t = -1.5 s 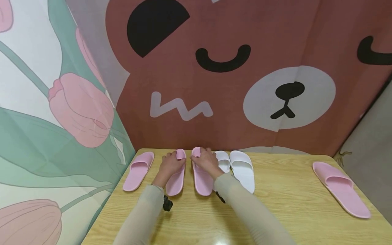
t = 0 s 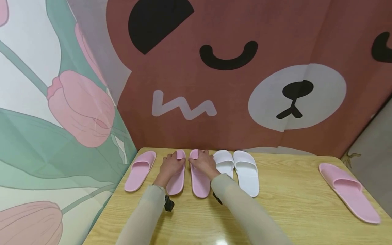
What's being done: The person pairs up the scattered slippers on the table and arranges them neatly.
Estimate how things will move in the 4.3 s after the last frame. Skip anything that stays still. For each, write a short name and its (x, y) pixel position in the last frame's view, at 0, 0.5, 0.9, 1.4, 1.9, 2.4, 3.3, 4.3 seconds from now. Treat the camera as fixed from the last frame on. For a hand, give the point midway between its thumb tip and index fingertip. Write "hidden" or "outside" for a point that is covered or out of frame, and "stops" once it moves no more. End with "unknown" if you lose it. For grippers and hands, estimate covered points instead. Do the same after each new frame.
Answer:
left hand: (181, 155) (183, 155) (183, 156) (183, 157) (184, 159) (184, 160) (183, 158) (168, 156)
right hand: (196, 155) (195, 157) (194, 156) (194, 158) (194, 160) (194, 159) (194, 157) (205, 155)

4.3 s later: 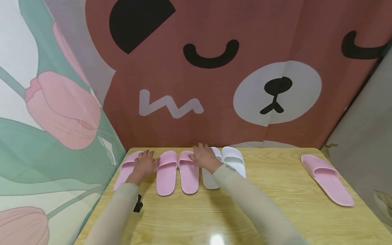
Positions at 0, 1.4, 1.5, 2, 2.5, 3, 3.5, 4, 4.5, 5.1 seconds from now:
left hand: (157, 155) (143, 160) stops
right hand: (193, 153) (203, 153) (204, 153) (211, 153) (222, 151) (233, 150) (247, 149) (261, 148) (271, 150) (288, 154)

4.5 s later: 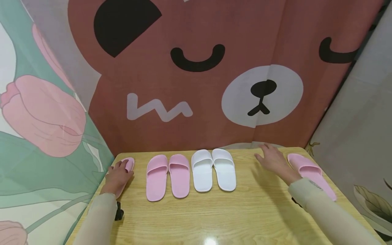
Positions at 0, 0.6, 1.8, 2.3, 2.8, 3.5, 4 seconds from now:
pink slipper: (313, 175) (313, 175) (313, 175) (308, 173) (307, 172) stops
right hand: (259, 150) (275, 153) (293, 158) (296, 161) stops

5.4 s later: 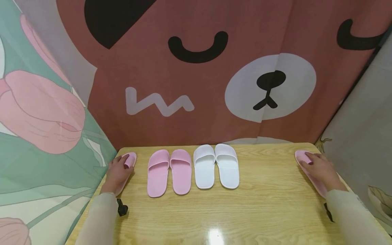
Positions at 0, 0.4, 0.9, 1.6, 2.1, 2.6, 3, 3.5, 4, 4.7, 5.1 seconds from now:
pink slipper: (124, 173) (121, 175) (121, 175) (123, 177) (124, 178) (127, 178) (130, 178) (134, 178) (135, 178) (139, 179) (142, 179)
pink slipper: (314, 174) (312, 173) (309, 173) (308, 173) (307, 174) (307, 175) (304, 175) (303, 175) (301, 176) (299, 176) (297, 177)
left hand: (131, 162) (128, 162) (129, 161) (129, 163) (132, 163) (135, 162) (138, 162) (141, 162) (143, 162) (147, 163) (149, 162)
right hand: (306, 157) (305, 154) (302, 153) (301, 152) (300, 152) (300, 153) (297, 153) (295, 154) (294, 154) (291, 155) (290, 156)

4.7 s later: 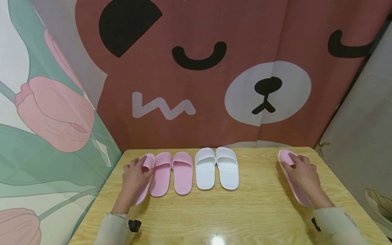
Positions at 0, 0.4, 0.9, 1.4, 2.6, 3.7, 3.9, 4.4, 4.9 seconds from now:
pink slipper: (143, 178) (145, 178) (149, 177) (153, 177) (163, 175) (172, 174) (174, 173) (178, 173) (182, 172)
pink slipper: (296, 178) (294, 178) (292, 178) (289, 177) (284, 176) (279, 175) (278, 175) (277, 175) (274, 174)
left hand: (150, 163) (153, 162) (157, 161) (161, 161) (170, 159) (180, 157) (182, 157) (186, 157) (190, 155)
right hand: (289, 157) (287, 158) (285, 157) (282, 157) (277, 157) (273, 156) (272, 156) (271, 155) (269, 154)

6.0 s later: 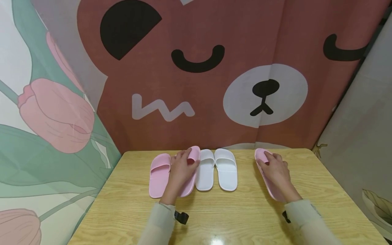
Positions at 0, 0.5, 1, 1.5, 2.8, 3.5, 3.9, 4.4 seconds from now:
pink slipper: (189, 171) (193, 171) (198, 171) (201, 171) (211, 172) (218, 172) (223, 172) (229, 173)
left hand: (196, 154) (201, 155) (205, 155) (209, 154) (220, 155) (226, 155) (231, 156) (238, 157)

